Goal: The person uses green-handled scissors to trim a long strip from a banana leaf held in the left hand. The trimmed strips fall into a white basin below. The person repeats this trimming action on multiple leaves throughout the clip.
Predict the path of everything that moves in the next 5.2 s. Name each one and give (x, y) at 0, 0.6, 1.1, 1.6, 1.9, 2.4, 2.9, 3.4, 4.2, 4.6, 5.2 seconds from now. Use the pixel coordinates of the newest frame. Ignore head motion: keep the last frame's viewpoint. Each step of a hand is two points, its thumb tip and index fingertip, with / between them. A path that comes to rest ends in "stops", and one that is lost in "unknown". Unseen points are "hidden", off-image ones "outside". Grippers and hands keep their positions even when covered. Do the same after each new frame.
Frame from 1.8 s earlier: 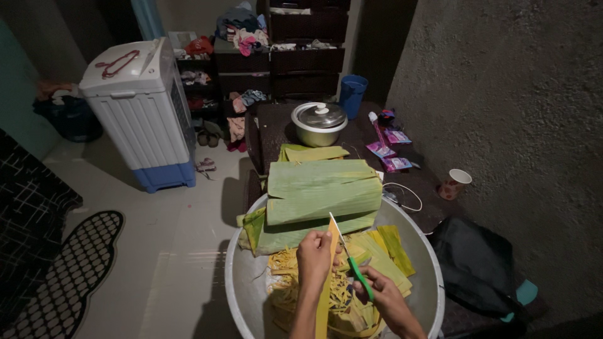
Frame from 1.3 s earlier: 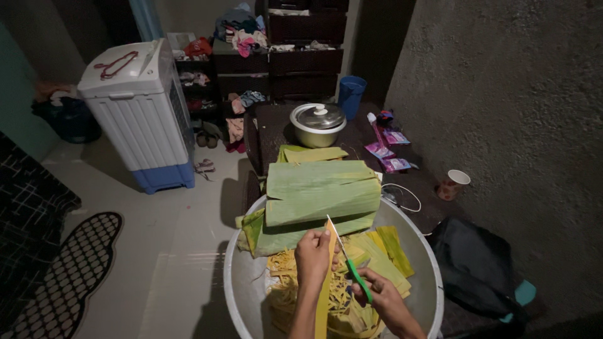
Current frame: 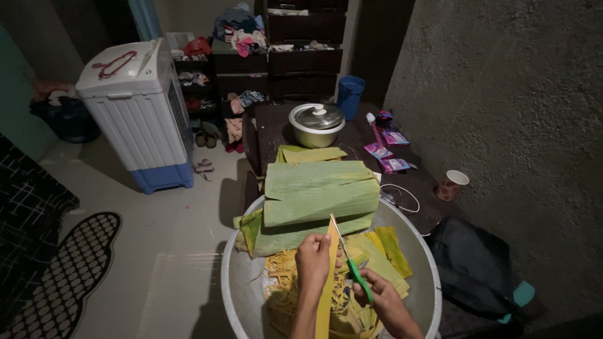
yellow banana leaf strip: (328, 279) (327, 281) (325, 281) (325, 278) (327, 273) (328, 274) (327, 274) (326, 276) (328, 266) stops

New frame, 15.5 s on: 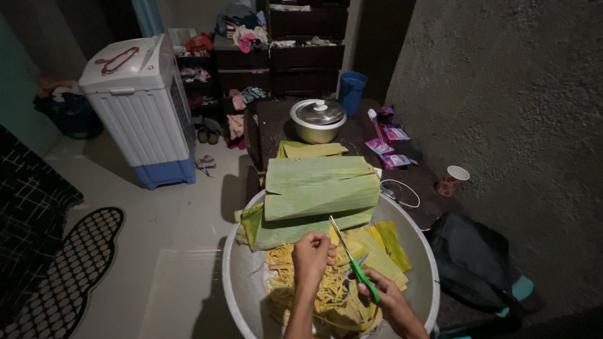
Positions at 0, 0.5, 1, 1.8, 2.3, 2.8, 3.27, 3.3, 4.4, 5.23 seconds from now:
green-handled scissors: (354, 264) (354, 266) (352, 269) (351, 273) (350, 273) (360, 276) (383, 282) (384, 282) (366, 267) (362, 258)
yellow banana leaf strip: (334, 235) (330, 235) (329, 236) (323, 234) (320, 235) hidden hidden hidden hidden hidden
pale yellow-green banana leaf strip: hidden hidden hidden hidden hidden hidden (374, 316) (375, 316) (330, 247) (333, 243)
left hand: (327, 235)/(329, 240) (324, 235)/(326, 238) (324, 237)/(328, 240) (318, 232)/(322, 238) (319, 233)/(322, 237) (329, 242)/(330, 251) (371, 321)/(370, 309) (372, 328)/(369, 311) (326, 246)/(329, 233) (329, 242)/(333, 230)
right hand: (358, 284)/(351, 279) (361, 286)/(355, 284) (357, 292)/(354, 287) (360, 295)/(353, 288) (355, 295)/(351, 288) (368, 297)/(363, 291) (390, 300)/(385, 299) (391, 300)/(386, 298) (372, 287)/(367, 288) (365, 281)/(361, 275)

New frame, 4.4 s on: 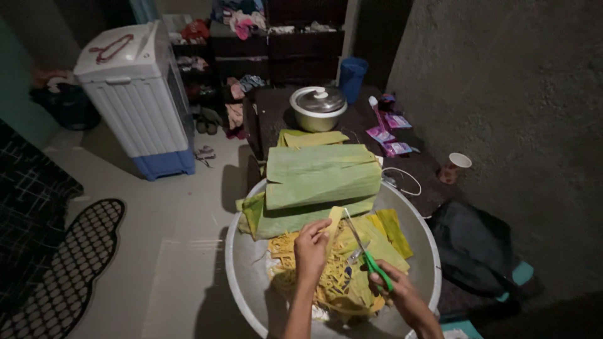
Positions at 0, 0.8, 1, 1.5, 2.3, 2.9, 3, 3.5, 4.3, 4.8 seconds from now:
green-handled scissors: (367, 254) (362, 245) (363, 246) (360, 247) (356, 249) (354, 250) (354, 251) (359, 243) (356, 244) (354, 245)
right hand: (372, 274)/(367, 275) (365, 268)/(361, 262) (367, 268)/(362, 263) (365, 269)/(357, 264) (359, 269)/(354, 262) (361, 272)/(355, 267) (361, 272)/(353, 267) (360, 263)/(356, 258) (362, 262)/(353, 261) (358, 267)/(353, 263)

